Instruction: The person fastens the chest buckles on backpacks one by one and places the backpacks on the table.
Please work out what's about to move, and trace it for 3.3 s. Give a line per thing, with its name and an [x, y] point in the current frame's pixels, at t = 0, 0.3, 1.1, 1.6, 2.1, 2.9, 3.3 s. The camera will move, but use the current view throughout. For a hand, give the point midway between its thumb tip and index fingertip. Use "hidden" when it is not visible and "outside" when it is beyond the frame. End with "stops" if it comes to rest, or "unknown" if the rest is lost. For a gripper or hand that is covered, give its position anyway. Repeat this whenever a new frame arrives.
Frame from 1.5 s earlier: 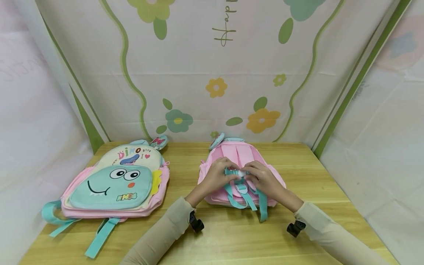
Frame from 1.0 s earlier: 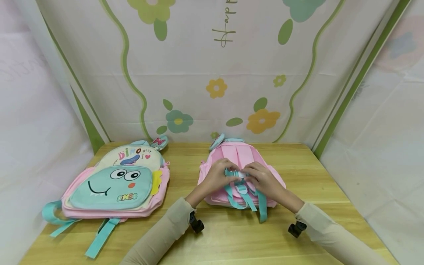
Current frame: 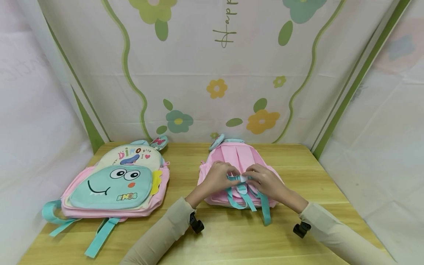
left hand: [241, 181] [241, 182] [242, 182] [243, 181] [243, 179] [217, 168] [192, 162]
right hand: [245, 181] [246, 182] [247, 184] [247, 183] [247, 181] [235, 165] [223, 159]

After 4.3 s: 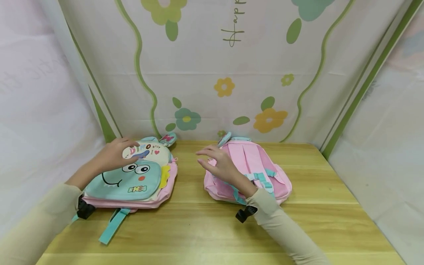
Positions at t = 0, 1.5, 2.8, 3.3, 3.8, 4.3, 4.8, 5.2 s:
pink and teal dinosaur backpack: [130, 176] [130, 176] [130, 176] [130, 176] [135, 176] [142, 176] [147, 176] [153, 174]
left hand: [137, 154] [113, 170] [108, 171] [110, 172] [115, 174] [122, 176] [125, 177] [130, 178]
right hand: [196, 159] [175, 175] [170, 180] [170, 182] [172, 184] [178, 181] [181, 177] [186, 172]

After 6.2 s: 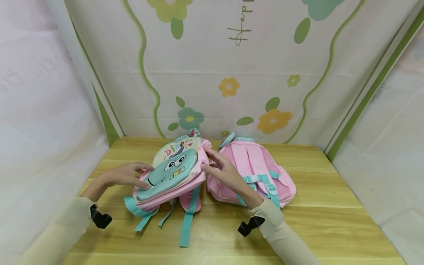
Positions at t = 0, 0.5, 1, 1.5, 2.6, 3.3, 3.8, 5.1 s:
pink and teal dinosaur backpack: [172, 172] [177, 169] [177, 167] [180, 165] [186, 160] [186, 158] [184, 157] [178, 157]
left hand: [149, 179] [155, 177] [156, 177] [159, 176] [171, 175] [178, 177] [168, 171] [162, 128]
right hand: [202, 156] [203, 151] [198, 149] [195, 148] [186, 137] [178, 134] [174, 134] [163, 134]

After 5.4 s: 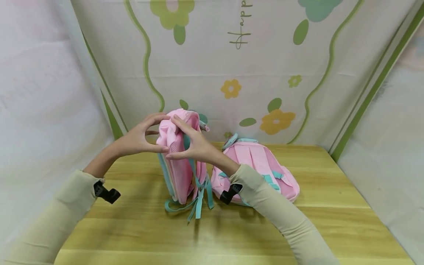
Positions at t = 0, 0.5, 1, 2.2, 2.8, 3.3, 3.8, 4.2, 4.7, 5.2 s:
pink and teal dinosaur backpack: [181, 157] [178, 156] [175, 156] [169, 155] [166, 154] [162, 155] [159, 156] [156, 157] [156, 159] [156, 161]
left hand: [167, 133] [162, 134] [159, 134] [150, 135] [146, 133] [137, 135] [132, 140] [126, 144] [124, 148] [124, 151]
right hand: [168, 137] [170, 141] [179, 146] [188, 170] [182, 172] [180, 177] [179, 181] [178, 181] [178, 182] [179, 185]

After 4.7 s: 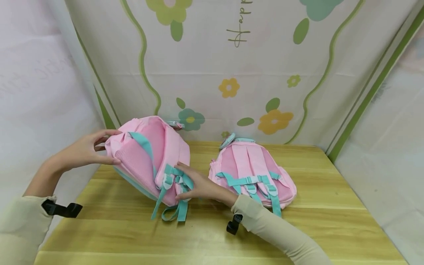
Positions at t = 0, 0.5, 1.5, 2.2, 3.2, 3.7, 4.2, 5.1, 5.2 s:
pink and teal dinosaur backpack: [151, 159] [152, 161] [156, 163] [158, 165] [160, 168] [163, 167] [163, 170] [165, 177] [165, 177]
left hand: [118, 148] [118, 151] [119, 160] [118, 166] [119, 174] [123, 175] [122, 178] [126, 187] [127, 185]
right hand: [173, 183] [175, 186] [178, 186] [179, 187] [181, 188] [185, 188] [188, 191] unknown

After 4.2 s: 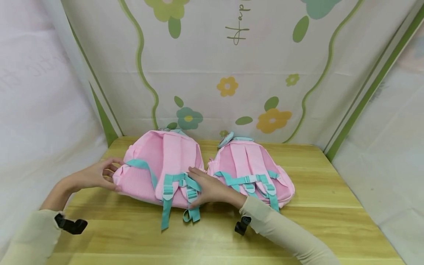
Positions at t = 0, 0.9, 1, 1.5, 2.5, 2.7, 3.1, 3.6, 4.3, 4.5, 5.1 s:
pink and teal dinosaur backpack: [161, 169] [163, 177] stops
left hand: [119, 177] [123, 186] [124, 185] [145, 169] [180, 187] [181, 187] [180, 187] [175, 182] [163, 183] [160, 184] [156, 185]

